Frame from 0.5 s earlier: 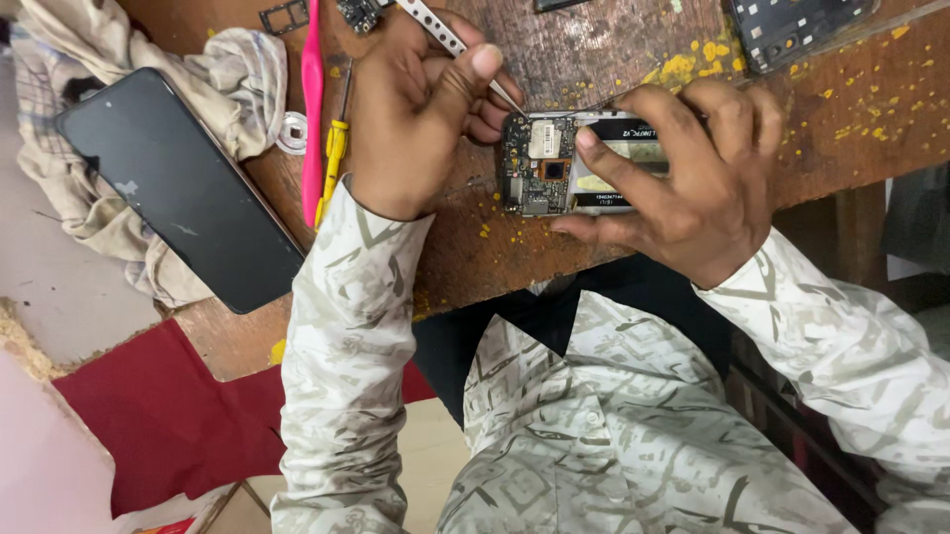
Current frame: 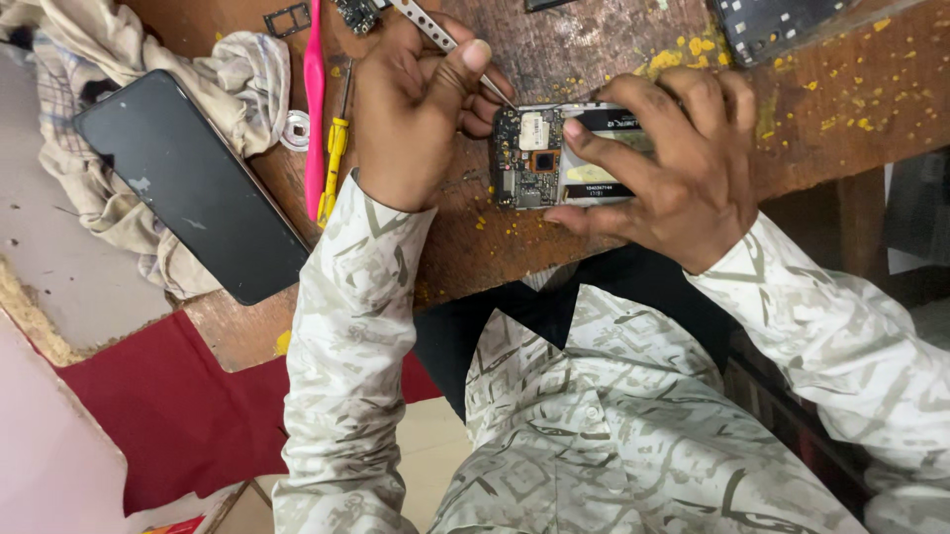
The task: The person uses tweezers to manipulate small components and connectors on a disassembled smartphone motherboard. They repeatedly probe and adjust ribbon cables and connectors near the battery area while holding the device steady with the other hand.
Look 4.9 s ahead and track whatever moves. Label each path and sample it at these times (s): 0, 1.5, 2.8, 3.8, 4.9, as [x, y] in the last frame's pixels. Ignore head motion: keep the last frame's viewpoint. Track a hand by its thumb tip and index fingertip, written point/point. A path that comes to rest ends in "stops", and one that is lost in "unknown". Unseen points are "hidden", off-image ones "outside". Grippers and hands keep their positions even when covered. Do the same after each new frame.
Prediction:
metal tweezers: [447, 43] [448, 13] [428, 54] [430, 205] [442, 225]
opened smartphone chassis: [603, 156] [609, 166] [594, 169] stops
smartphone motherboard: [528, 157] [531, 164] [529, 170] [538, 172] [542, 172]
left hand: [475, 48]/[467, 44] [482, 41]/[472, 40] [436, 96]/[432, 51] [439, 203]/[413, 192] [445, 210]/[416, 207]

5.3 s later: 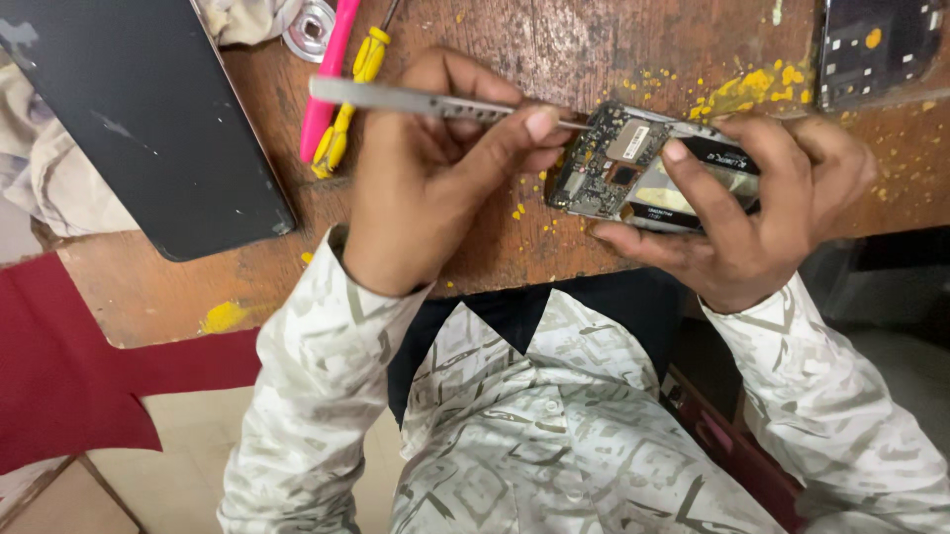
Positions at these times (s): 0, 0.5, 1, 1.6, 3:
metal tweezers: [448, 107] [557, 239] [436, 205] [539, 21] [539, 21]
opened smartphone chassis: [671, 174] [676, 166] [666, 172] [688, 183] [722, 172]
smartphone motherboard: [610, 162] [653, 171] [627, 161] [650, 153] [678, 105]
left hand: [528, 115]/[504, 100] [583, 179]/[561, 162] [490, 173]/[457, 162] [538, 162]/[559, 78] [676, 115]/[652, 85]
right hand: [607, 232]/[669, 150] [606, 227]/[678, 168] [602, 216]/[677, 142] [641, 252]/[744, 119] [880, 168]/[904, 108]

